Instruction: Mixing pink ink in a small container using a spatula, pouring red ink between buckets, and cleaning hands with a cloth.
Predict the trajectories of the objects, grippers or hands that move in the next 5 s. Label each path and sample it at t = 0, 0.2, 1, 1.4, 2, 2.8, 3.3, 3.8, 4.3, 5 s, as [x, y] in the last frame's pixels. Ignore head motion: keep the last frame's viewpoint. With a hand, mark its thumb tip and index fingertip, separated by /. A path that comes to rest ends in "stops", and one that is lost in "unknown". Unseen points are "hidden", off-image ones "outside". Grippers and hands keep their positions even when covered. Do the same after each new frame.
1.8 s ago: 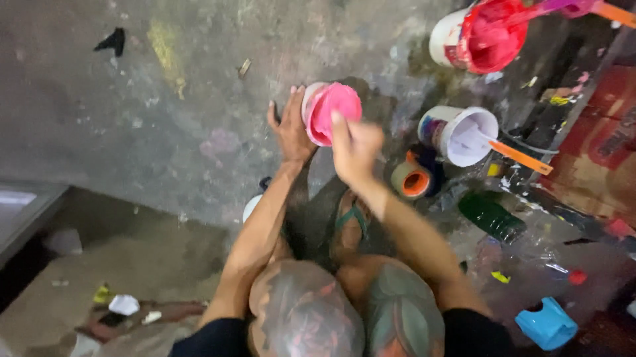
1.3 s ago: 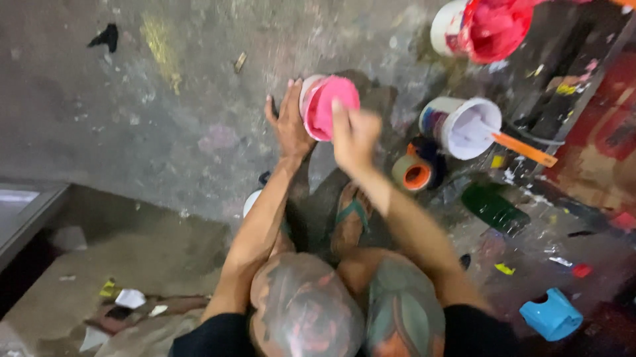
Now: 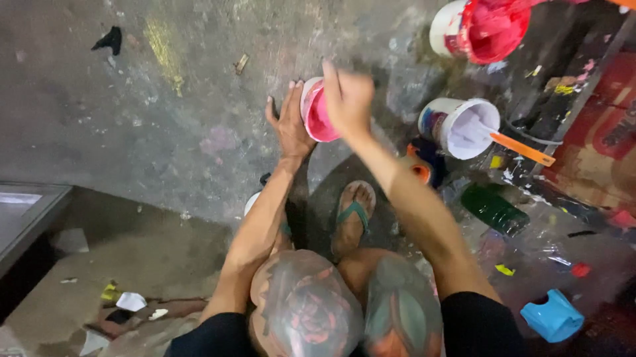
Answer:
pink plastic spatula: [326, 103] [325, 107] [333, 106] [330, 116] [337, 85] [325, 92] [314, 112] [318, 114] [329, 111] [337, 99]
left hand: [320, 109]/[299, 86] [312, 106]/[297, 83] [317, 108]/[300, 83] [319, 108]/[300, 85] [310, 106]/[297, 87] [314, 124]/[282, 84] [316, 136]/[297, 78] [320, 126]/[299, 81] [324, 111]/[299, 78] [330, 111]/[308, 82]
right hand: [326, 66]/[337, 99] [323, 91]/[338, 121] [333, 94]/[346, 126] [329, 143]/[352, 148] [355, 46]/[347, 84] [339, 38]/[353, 78] [304, 112]/[352, 115] [306, 122]/[336, 146] [337, 94]/[338, 128] [340, 37]/[342, 71]

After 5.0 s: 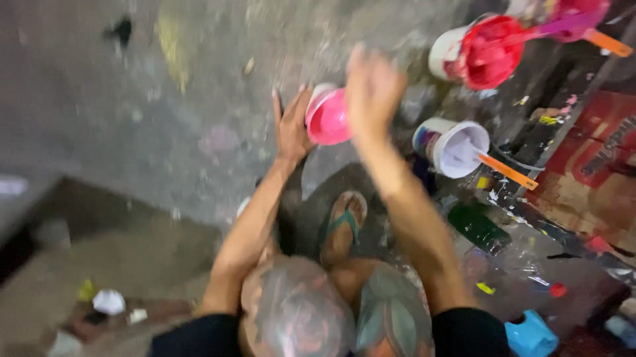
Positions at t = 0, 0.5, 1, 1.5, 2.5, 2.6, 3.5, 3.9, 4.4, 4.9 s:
pink plastic spatula: [345, 109] [346, 109] [342, 116] [372, 109] [353, 122] [359, 129] [345, 152] [347, 164] [351, 174] [387, 180]
small white container of pink ink: [330, 114] [332, 111] [338, 111] [339, 108] [340, 106] [342, 106] [343, 105] [343, 102] stops
left hand: [332, 120]/[314, 90] [334, 119]/[313, 87] [336, 122]/[314, 89] [330, 118]/[309, 77] [327, 132]/[333, 79] [329, 129]/[332, 80] [336, 110]/[336, 81] [334, 109]/[333, 81] [338, 120]/[331, 79] [337, 126]/[326, 79]
right hand: [355, 52]/[352, 83] [357, 42]/[357, 79] [329, 129]/[351, 149] [434, 101]/[406, 128] [349, 144]/[365, 153] [343, 164]/[362, 171] [320, 213]/[340, 216] [329, 226]/[349, 230] [343, 239]/[360, 241] [406, 236]/[405, 240]

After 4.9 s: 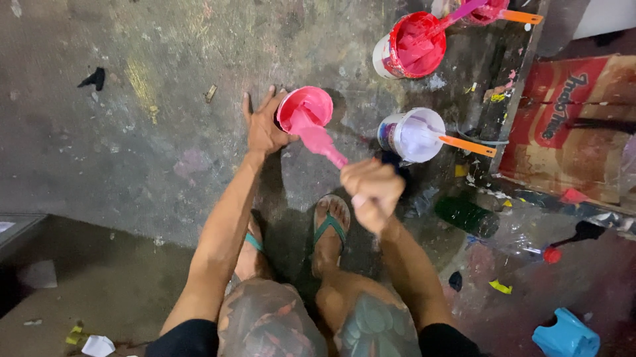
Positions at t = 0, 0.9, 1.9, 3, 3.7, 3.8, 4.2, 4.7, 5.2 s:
pink plastic spatula: [330, 151] [337, 128] [328, 137] [330, 148] [336, 162] [338, 161] [340, 166] [371, 157] [348, 160]
right hand: [355, 197]/[362, 209] [400, 135]/[396, 154] [353, 164]/[354, 172] [353, 179]/[348, 190] [358, 199]/[358, 213] [359, 200]/[357, 214] [363, 207]/[361, 221] [386, 196]/[385, 205] [376, 200]/[378, 211]

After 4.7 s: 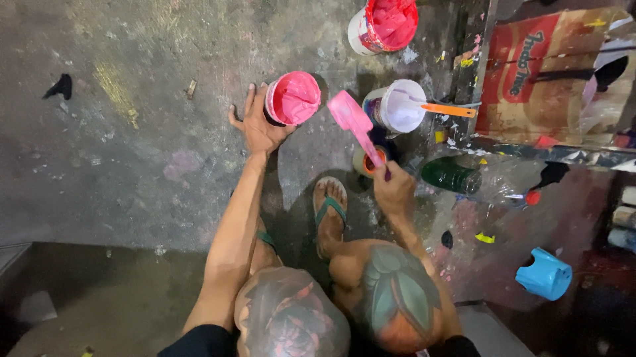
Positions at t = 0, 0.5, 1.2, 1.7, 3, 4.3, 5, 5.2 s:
pink plastic spatula: [361, 133] [341, 138] [331, 144] [333, 116] [327, 143] [335, 120] [335, 132] [338, 136]
right hand: [381, 168]/[381, 177] [373, 173]/[376, 183] [364, 173]/[367, 184] [372, 148]/[368, 147] [359, 182]/[364, 179] [372, 151]/[365, 150] [371, 159]/[369, 150] [373, 165]/[373, 153]

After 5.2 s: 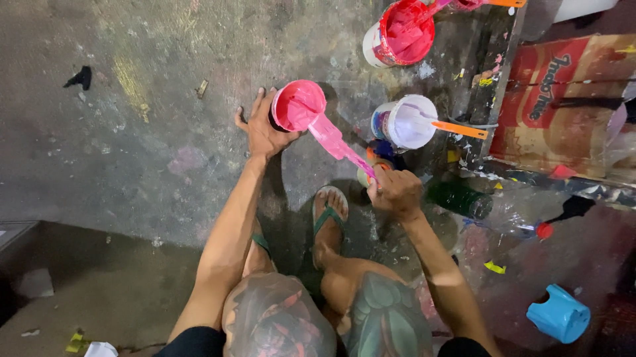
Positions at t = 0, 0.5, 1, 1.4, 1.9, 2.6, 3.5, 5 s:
pink plastic spatula: [340, 147] [360, 140] [328, 93] [328, 102] [317, 124] [320, 89] [292, 81] [275, 106]
small white container of pink ink: [297, 106] [296, 108] [303, 111] [301, 111] [305, 111] [300, 112] [286, 108] [284, 125]
left hand: [306, 130]/[278, 93] [302, 132]/[276, 94] [308, 132]/[279, 95] [307, 123]/[278, 97] [299, 115]/[279, 98] [299, 120]/[275, 97] [299, 123]/[266, 88] [279, 133]/[273, 103]
right hand: [373, 180]/[374, 167] [390, 178]/[383, 173] [361, 109]/[364, 101] [361, 122]/[371, 125] [338, 120]/[354, 129] [350, 57]/[340, 54] [295, 58]/[311, 90] [275, 100]/[295, 130]

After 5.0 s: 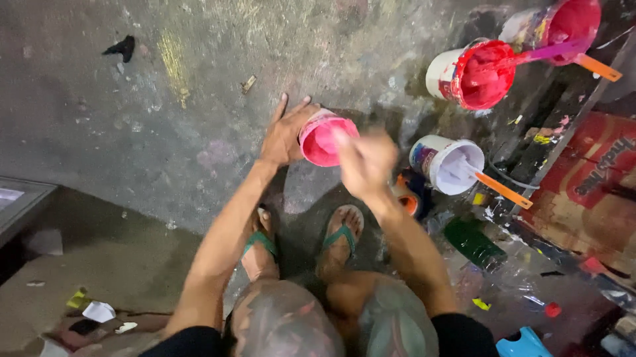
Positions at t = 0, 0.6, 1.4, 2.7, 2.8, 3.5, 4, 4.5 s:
pink plastic spatula: [336, 139] [332, 137] [340, 139] [341, 136] [352, 138] [340, 143] [330, 148] [337, 153]
left hand: [319, 143]/[322, 113] [327, 135]/[317, 109] [337, 148]/[317, 109] [338, 144]/[316, 111] [337, 142]/[316, 110] [322, 145]/[332, 124] [320, 148]/[331, 127] [328, 146]/[329, 118]
right hand: [338, 134]/[348, 166] [338, 125]/[340, 151] [357, 92]/[355, 119] [342, 159]/[364, 163] [357, 138]/[362, 155] [302, 177]/[337, 176] [324, 154]/[338, 177] [342, 117]/[343, 149]

